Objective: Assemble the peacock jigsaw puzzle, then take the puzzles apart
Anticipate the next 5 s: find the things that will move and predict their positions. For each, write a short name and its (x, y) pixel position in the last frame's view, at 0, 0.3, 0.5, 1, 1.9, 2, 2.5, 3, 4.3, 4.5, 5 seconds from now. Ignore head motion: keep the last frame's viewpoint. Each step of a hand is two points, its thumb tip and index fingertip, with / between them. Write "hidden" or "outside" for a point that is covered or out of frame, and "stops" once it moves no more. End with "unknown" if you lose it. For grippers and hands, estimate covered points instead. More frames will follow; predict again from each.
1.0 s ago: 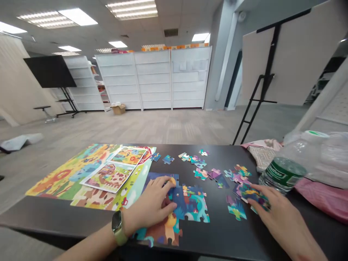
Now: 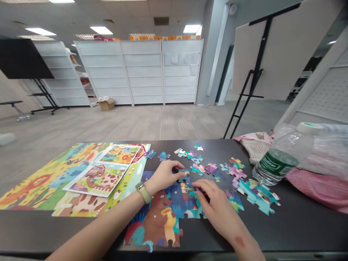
dark blue puzzle piece: (164, 156) (164, 156) (164, 156) (164, 156) (164, 156) (164, 156) (164, 155) (183, 179) (178, 172) (176, 173) (180, 176)
blue and yellow puzzle piece: (184, 175) (188, 172) (190, 169) (187, 168) (185, 167) (185, 167) (185, 167) hidden (190, 166) (189, 165) (191, 173)
teal patterned puzzle piece: (247, 188) (247, 188) (247, 188) (252, 192) (252, 177) (251, 177) (247, 177) (239, 175) (238, 180) hidden hidden
left hand: (185, 174)/(185, 171) (190, 170)/(190, 168) (194, 168)/(194, 167) (186, 164)/(187, 163) (156, 142)/(158, 140) (156, 142)/(158, 141) (166, 158)/(166, 152) (187, 173)/(187, 168) (180, 183)/(181, 173) (177, 182)/(178, 173) (181, 187)/(179, 173)
right hand: (200, 190)/(191, 187) (198, 196)/(189, 194) (211, 191)/(201, 187) (248, 192)/(249, 188) (258, 178)/(255, 176) (258, 178)/(256, 176) (255, 179)/(253, 177) (249, 181)/(247, 177) (191, 168)/(192, 163) (193, 163)/(193, 160) (195, 173)/(193, 170)

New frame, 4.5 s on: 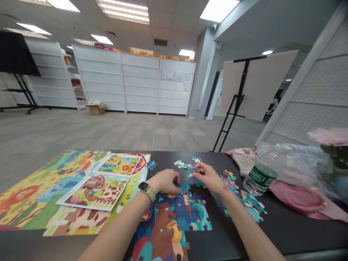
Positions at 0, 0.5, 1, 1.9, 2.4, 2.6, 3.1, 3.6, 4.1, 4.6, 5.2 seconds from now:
dark blue puzzle piece: (178, 184) (183, 187) (184, 187) hidden hidden hidden hidden hidden (184, 181) (184, 181) hidden
blue edge puzzle piece: (152, 165) (152, 165) (152, 165) (152, 165) (152, 165) (152, 165) (152, 165) (152, 165) (152, 165) (162, 167) (193, 174)
blue and yellow puzzle piece: (190, 176) (193, 184) (197, 182) (196, 187) (194, 184) (194, 184) (194, 184) (194, 184) (194, 184) (194, 184) hidden
teal patterned puzzle piece: hidden hidden hidden hidden hidden hidden (239, 190) (240, 185) (230, 183) hidden hidden
left hand: (179, 193)/(180, 184) (183, 199)/(180, 184) (182, 195)/(180, 184) (185, 198)/(195, 195) (187, 218)/(193, 187) (186, 215)/(191, 185) (184, 214)/(191, 186) (184, 214)/(191, 185) (176, 185)/(178, 171) (161, 171)/(166, 165) (191, 176)/(192, 172)
right hand: (193, 174)/(193, 172) (195, 184)/(194, 181) (200, 183)/(197, 179) (192, 168)/(188, 163) (230, 173)/(222, 164) (231, 173)/(224, 161) (241, 198)/(228, 184) (244, 182)/(238, 175) (237, 189)/(229, 184) (211, 184)/(204, 181) (197, 179)/(194, 174)

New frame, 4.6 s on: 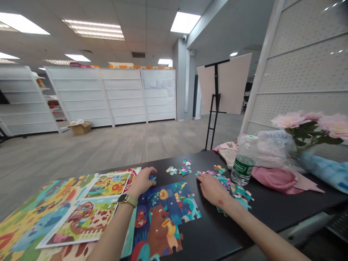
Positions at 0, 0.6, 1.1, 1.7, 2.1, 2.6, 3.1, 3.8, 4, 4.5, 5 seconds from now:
blue edge puzzle piece: (153, 178) (182, 178) (193, 184) (189, 181) (190, 182) (194, 184) stops
purple peacock feather puzzle piece: hidden hidden hidden hidden hidden hidden hidden (220, 190) (221, 194) (207, 185) (198, 192)
left hand: (153, 182)/(157, 174) (180, 181)/(181, 176) (187, 201)/(188, 180) (185, 189)/(185, 179) (190, 197)/(192, 185) (190, 198)/(193, 187) (190, 197)/(193, 186) (190, 197)/(194, 185) (190, 197)/(194, 184) (190, 197)/(193, 185) (190, 198)/(197, 189)
right hand: (201, 184)/(195, 182) (187, 182)/(184, 178) (193, 177)/(189, 177) (193, 174)/(190, 175) (190, 181)/(189, 179) (234, 170)/(227, 166) (228, 187)/(217, 178) (224, 194)/(212, 187) (226, 195)/(214, 189) (211, 185)/(207, 179) (199, 193)/(202, 193)

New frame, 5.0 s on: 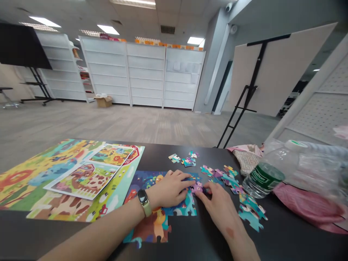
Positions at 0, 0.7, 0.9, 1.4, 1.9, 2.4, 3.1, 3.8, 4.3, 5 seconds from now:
purple peacock feather puzzle piece: (198, 188) (195, 189) (196, 189) (196, 189) (196, 190) (196, 189) (198, 191) (211, 200) (209, 201) (212, 213)
left hand: (188, 192)/(198, 185) (187, 192)/(197, 183) (187, 192)/(197, 188) (187, 192)/(197, 187) (186, 192)/(198, 188) (186, 193)/(197, 188) (187, 195)/(199, 185) (190, 204)/(198, 191) stops
right hand: (199, 190)/(202, 190) (201, 192)/(198, 191) (201, 193)/(199, 193) (201, 193)/(197, 193) (202, 193)/(197, 193) (203, 194)/(198, 193) (208, 192)/(201, 186) (216, 192)/(208, 188) (220, 209)/(212, 199) (242, 198)/(231, 185)

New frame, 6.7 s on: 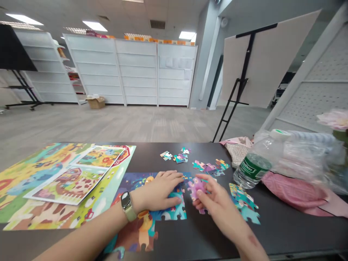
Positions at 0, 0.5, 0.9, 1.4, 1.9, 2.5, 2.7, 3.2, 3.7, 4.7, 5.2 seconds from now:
teal patterned puzzle piece: (211, 178) (211, 178) (211, 178) (211, 178) (211, 178) (211, 178) (211, 178) (211, 178) (212, 179) (182, 190) (172, 183)
purple peacock feather puzzle piece: (202, 208) hidden hidden hidden (210, 193) (201, 191) stops
purple peacock feather puzzle piece: (196, 188) (189, 186) (187, 191) (188, 191) (190, 191) stops
purple peacock body puzzle piece: hidden hidden hidden hidden (210, 167) (210, 167) (210, 167) (210, 167) (210, 167) (210, 167) (218, 177)
left hand: (182, 202)/(188, 182) (183, 203)/(189, 179) (182, 203)/(186, 186) (180, 203)/(187, 188) (180, 201)/(189, 191) (180, 202)/(190, 191) (180, 201)/(189, 190) (180, 202)/(190, 191) (180, 201)/(190, 190) (180, 194)/(181, 190) (170, 189)/(175, 175)
right hand: (198, 187)/(197, 176) (193, 185)/(194, 182) (190, 188)/(188, 188) (197, 187)/(189, 189) (216, 197)/(210, 190) (200, 194)/(195, 188) (201, 192)/(196, 188) (219, 179)/(210, 175) (216, 184)/(213, 177) (212, 185)/(207, 171) (220, 182)/(217, 177)

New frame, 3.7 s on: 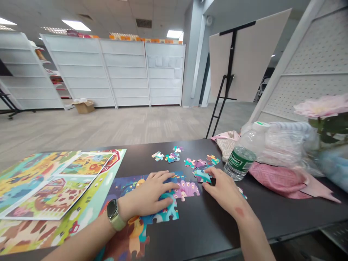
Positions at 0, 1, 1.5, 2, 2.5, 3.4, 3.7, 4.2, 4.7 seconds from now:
teal patterned puzzle piece: (202, 175) (172, 189) (163, 183) (160, 190) stops
purple peacock body puzzle piece: (201, 164) (201, 164) (208, 172) (212, 173) (212, 173) (211, 178) (211, 178) (194, 213) (187, 202)
left hand: (171, 201)/(182, 189) (171, 194)/(173, 190) (161, 189)/(166, 175) (161, 178)/(166, 171) (163, 176)/(168, 172) (164, 180)/(170, 177) stops
right hand: (207, 180)/(205, 173) (203, 181)/(199, 168) (211, 177)/(208, 173) (185, 195)/(176, 195) (238, 199)/(231, 187) (214, 181)/(212, 174) (213, 181)/(208, 173) (195, 203)/(193, 199) (192, 198)/(193, 202)

